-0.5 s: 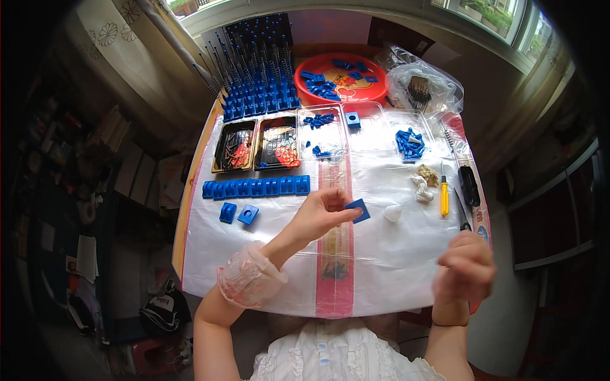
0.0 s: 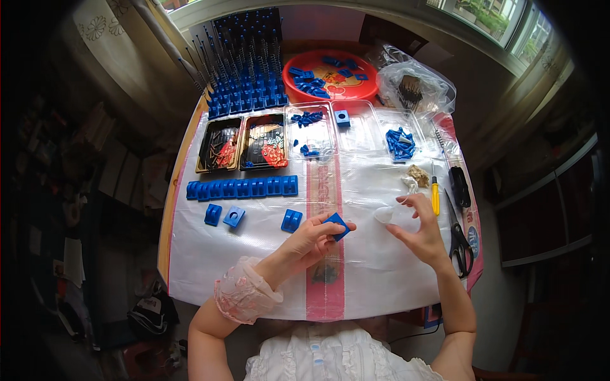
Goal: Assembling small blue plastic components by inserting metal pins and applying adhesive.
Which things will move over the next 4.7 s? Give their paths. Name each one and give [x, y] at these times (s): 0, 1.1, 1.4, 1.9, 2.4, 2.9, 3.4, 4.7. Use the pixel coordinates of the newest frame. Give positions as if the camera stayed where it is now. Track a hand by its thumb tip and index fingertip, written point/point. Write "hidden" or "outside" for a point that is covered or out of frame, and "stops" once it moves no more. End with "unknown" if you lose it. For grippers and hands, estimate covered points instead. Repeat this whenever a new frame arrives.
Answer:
blue square plastic plate with hole: [336, 226] [337, 208] [338, 208] [341, 211] stops
small white glue bottle: [384, 215] [401, 189] [403, 192] [404, 198] stops
left hand: [343, 227]/[345, 222] [325, 207]/[338, 210] [326, 207]/[339, 210] [329, 210]/[343, 211] [330, 210]/[345, 212] stops
right hand: [394, 226]/[403, 202] [408, 185]/[401, 183] [410, 186]/[408, 186] [408, 189]/[411, 195] stops

